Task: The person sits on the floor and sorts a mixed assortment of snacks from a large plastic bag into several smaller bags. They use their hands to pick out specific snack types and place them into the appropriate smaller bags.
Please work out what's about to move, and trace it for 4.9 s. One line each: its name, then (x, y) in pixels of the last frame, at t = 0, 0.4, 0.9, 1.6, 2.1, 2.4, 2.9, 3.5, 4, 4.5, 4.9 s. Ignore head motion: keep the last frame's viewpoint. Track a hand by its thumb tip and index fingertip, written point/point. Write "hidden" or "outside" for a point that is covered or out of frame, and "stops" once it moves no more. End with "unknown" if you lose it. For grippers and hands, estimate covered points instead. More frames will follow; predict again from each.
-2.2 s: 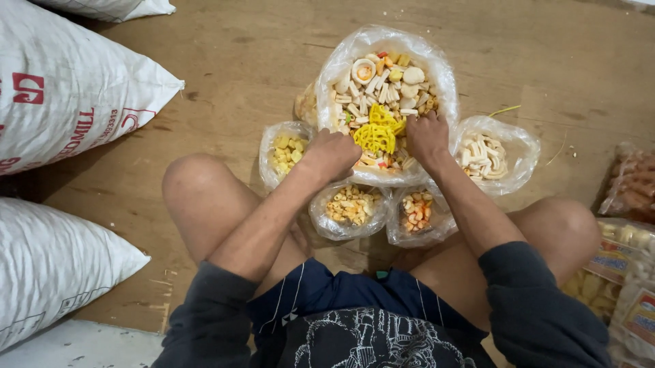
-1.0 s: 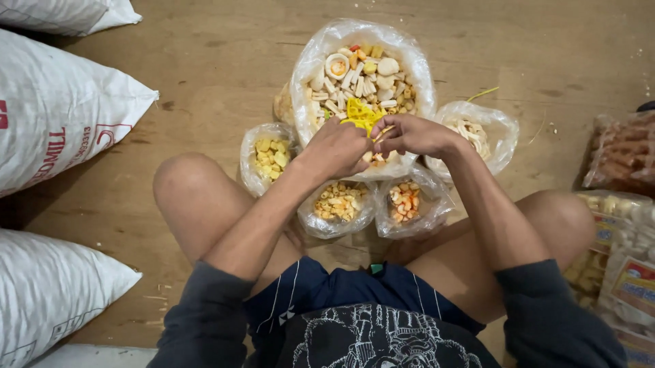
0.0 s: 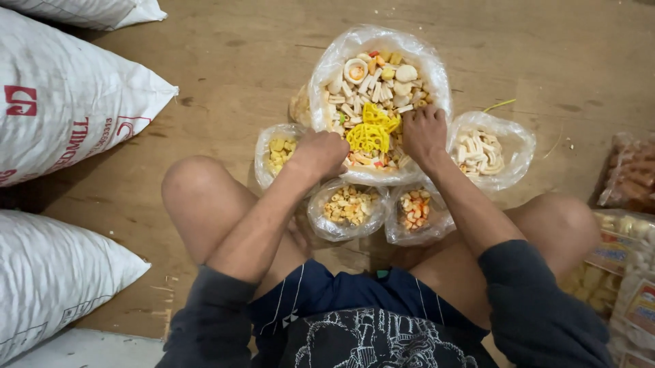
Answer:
handful of small tan snack pieces: hidden hidden (400, 117) (369, 176) hidden hidden hidden hidden hidden hidden hidden
left hand: (341, 175)/(333, 162) (340, 174)/(335, 163) (353, 152)/(356, 134) (354, 184)/(356, 175) (338, 186)/(336, 178) (345, 175)/(342, 166) stops
right hand: (408, 125)/(410, 119) (405, 131)/(406, 131) (392, 129)/(389, 123) (372, 194)/(361, 187) (368, 197)/(360, 197) (394, 140)/(394, 118) (372, 164)/(358, 153) (407, 121)/(414, 106) (404, 121)/(408, 112) (405, 120)/(408, 118) (408, 127)/(407, 123)

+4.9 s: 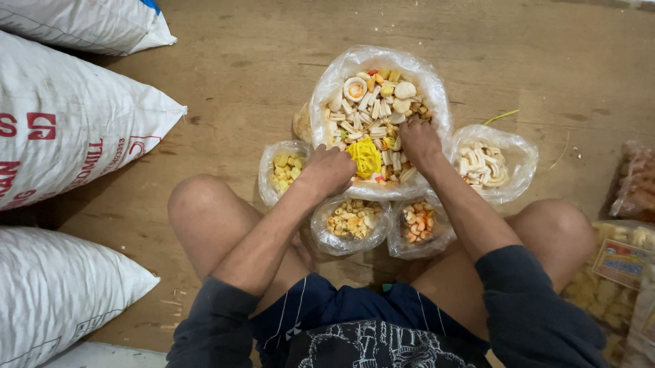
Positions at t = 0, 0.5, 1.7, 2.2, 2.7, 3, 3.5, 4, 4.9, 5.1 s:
handful of small tan snack pieces: hidden (396, 134) (365, 205) hidden hidden hidden hidden hidden hidden hidden
thin pale snack stick: hidden hidden hidden hidden (395, 157) (397, 159) (392, 162) (390, 175) stops
left hand: (345, 186)/(342, 177) (349, 178)/(348, 169) (346, 215)/(348, 201) (346, 155)/(347, 152) (349, 155)/(348, 157) (348, 154)/(348, 157) (357, 158)/(354, 154) (386, 164)/(376, 156) stops
right hand: (410, 140)/(409, 136) (394, 147)/(394, 137) (376, 217)/(372, 208) (393, 165)/(389, 156) (396, 164)/(393, 156) (394, 166)/(391, 158) (390, 169)/(387, 160) (385, 156)/(378, 163) stops

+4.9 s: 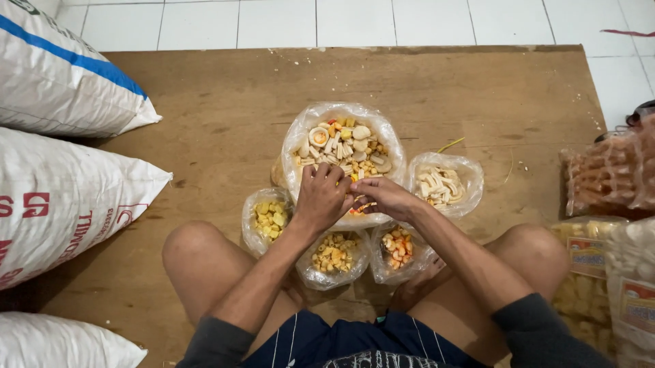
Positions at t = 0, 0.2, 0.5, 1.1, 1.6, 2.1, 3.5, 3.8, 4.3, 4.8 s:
left hand: (349, 189)/(345, 186) (348, 193)/(346, 187) (345, 191)/(344, 186) (345, 192)/(345, 184) (343, 191)/(343, 184) (330, 201)/(334, 192) (328, 202)/(325, 194) stops
right hand: (351, 187)/(347, 192) (352, 187)/(348, 192) (352, 185)/(347, 191) (352, 186)/(349, 191) (352, 184)/(349, 189) (349, 209)/(348, 212) (366, 174)/(359, 163) (359, 171)/(353, 159) (355, 174)/(353, 164) (355, 173)/(361, 168)

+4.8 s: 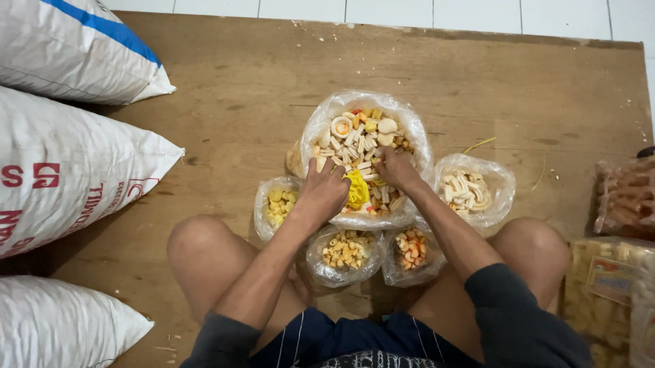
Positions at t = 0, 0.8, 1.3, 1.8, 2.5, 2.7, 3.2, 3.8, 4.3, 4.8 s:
handful of small tan snack pieces: hidden (377, 161) (379, 173) (372, 196) hidden hidden hidden hidden hidden hidden
left hand: (343, 196)/(342, 190) (341, 193)/(339, 187) (348, 193)/(349, 177) (363, 214)/(358, 203) (339, 209)/(342, 197) (335, 205)/(339, 192) (332, 203)/(335, 191) (333, 206)/(335, 192) (351, 207)/(345, 193) (353, 245)/(352, 235)
right hand: (374, 168)/(381, 163) (378, 168)/(381, 160) (374, 176)/(374, 173) (364, 208)/(362, 194) (379, 181)/(380, 165) (377, 170)/(384, 146) (385, 167)/(392, 149) (387, 165)/(395, 149) (364, 198)/(360, 187) (363, 249)/(361, 242)

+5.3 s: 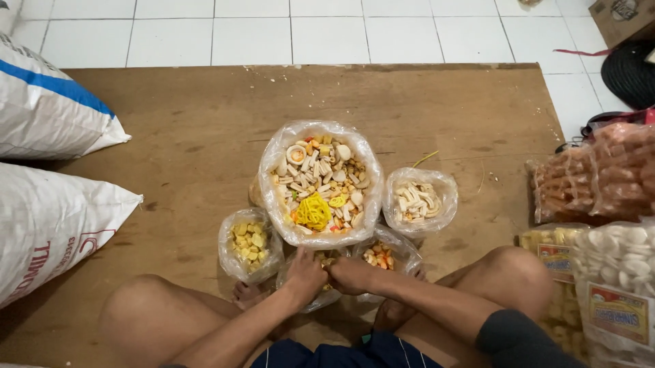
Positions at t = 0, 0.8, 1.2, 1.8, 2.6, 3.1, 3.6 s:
round white cracker: (343, 152) (343, 152) (343, 152) (343, 152) (350, 170) stops
left hand: (317, 278)/(316, 279) (315, 251)/(308, 239) (311, 241)/(304, 230) (305, 239)/(299, 229) (307, 238)/(301, 228) (307, 234)/(301, 225) (316, 217)/(315, 195)
right hand: (331, 284)/(335, 281) (332, 262)/(325, 255) (349, 204)/(345, 194) (347, 184)/(344, 178) (347, 194)/(344, 192) (347, 198)/(346, 196) (330, 198)/(330, 197)

